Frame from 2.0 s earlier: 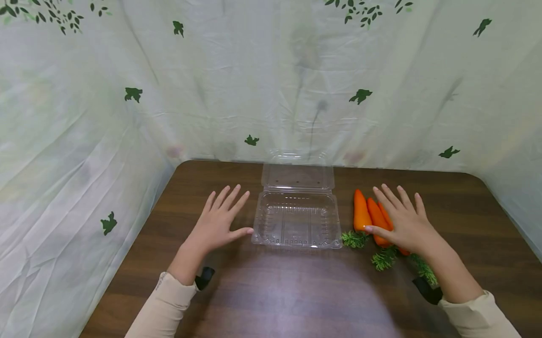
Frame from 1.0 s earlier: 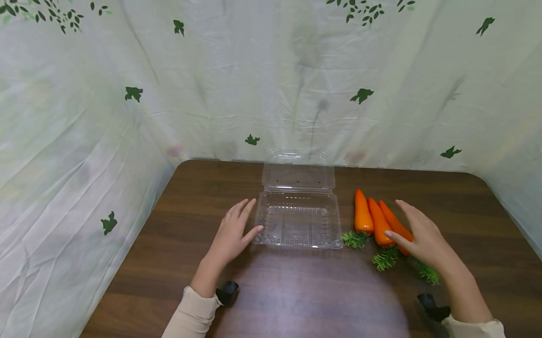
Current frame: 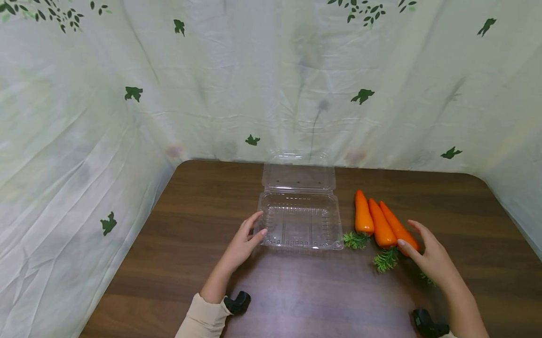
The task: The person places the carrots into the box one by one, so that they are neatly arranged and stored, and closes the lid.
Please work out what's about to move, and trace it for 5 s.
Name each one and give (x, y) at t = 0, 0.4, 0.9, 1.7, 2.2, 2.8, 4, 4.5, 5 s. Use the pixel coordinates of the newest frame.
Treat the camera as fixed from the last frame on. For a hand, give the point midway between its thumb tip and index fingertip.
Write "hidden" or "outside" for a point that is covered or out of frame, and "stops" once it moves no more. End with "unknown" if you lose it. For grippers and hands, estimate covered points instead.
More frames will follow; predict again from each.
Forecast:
slender orange carrot with green leaves: (399, 227) (399, 227) (400, 228) (409, 219) (396, 208) (369, 196) (302, 203) (296, 208) (295, 210)
right hand: (396, 230) (398, 235) (401, 238) (413, 229) (406, 218) (379, 203) (310, 202) (303, 205) (300, 204)

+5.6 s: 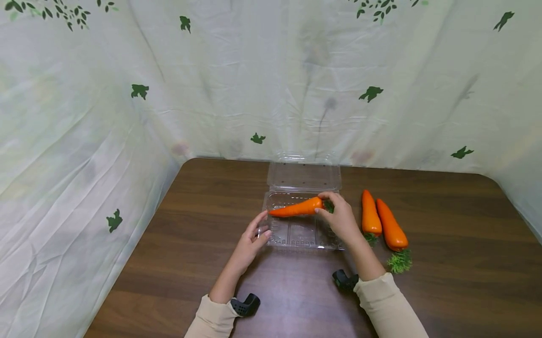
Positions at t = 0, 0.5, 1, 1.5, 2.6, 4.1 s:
right hand: (309, 203) (309, 203) (308, 202) (310, 197) (351, 201) (397, 229)

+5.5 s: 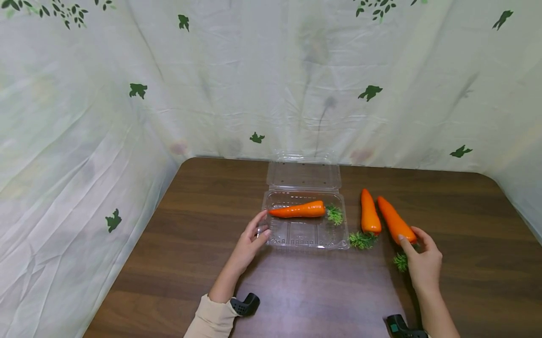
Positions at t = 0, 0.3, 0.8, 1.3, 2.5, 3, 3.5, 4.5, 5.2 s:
orange carrot with green leaves: (396, 223) (399, 220) (398, 217) (389, 210) (331, 199) (311, 206) (302, 213) (300, 220) (301, 221)
right hand: (398, 231) (401, 228) (405, 227) (397, 221) (348, 201) (326, 203) (312, 208) (309, 212) (310, 214)

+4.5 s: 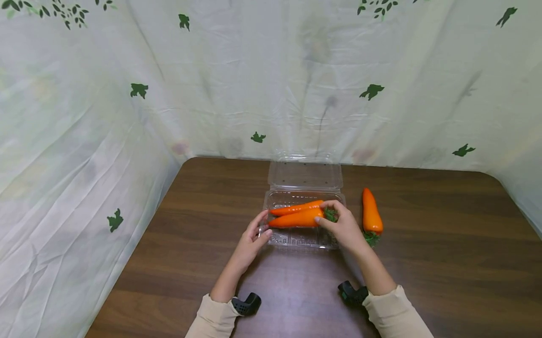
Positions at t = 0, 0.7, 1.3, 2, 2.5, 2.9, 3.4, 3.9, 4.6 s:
orange carrot with green leaves: (371, 211) (371, 211) (371, 211) (371, 211) (371, 211) (371, 211) (371, 210) (372, 211) (379, 204)
right hand: (310, 212) (312, 214) (316, 206) (346, 202) (367, 207) (373, 211) (369, 216) (368, 219) (377, 213)

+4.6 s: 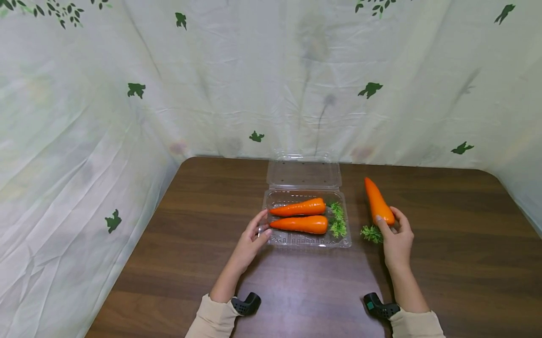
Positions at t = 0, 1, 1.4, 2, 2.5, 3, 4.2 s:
orange carrot with green leaves: (379, 203) (364, 192) (352, 185) (327, 175) (315, 186) (307, 206) (302, 231)
right hand: (376, 211) (362, 204) (353, 196) (333, 182) (323, 192) (317, 211) (307, 228)

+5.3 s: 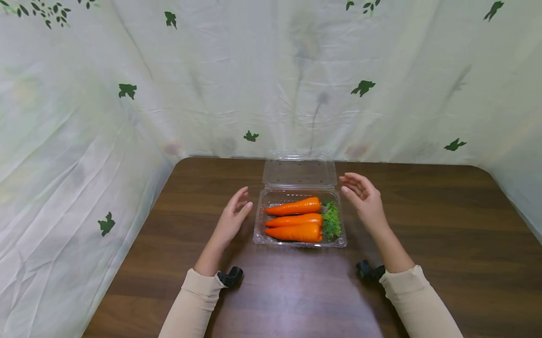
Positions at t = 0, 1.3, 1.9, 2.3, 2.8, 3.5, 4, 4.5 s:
clear plastic box with hinged lid: (300, 204) (300, 203) (300, 202) (300, 201) (300, 204) (300, 212) stops
left hand: (243, 196) (259, 176) (257, 167) (255, 160) (252, 170) (249, 197) (249, 209) (250, 215)
right hand: (336, 182) (327, 174) (329, 166) (332, 162) (334, 174) (336, 200) (337, 213) (335, 220)

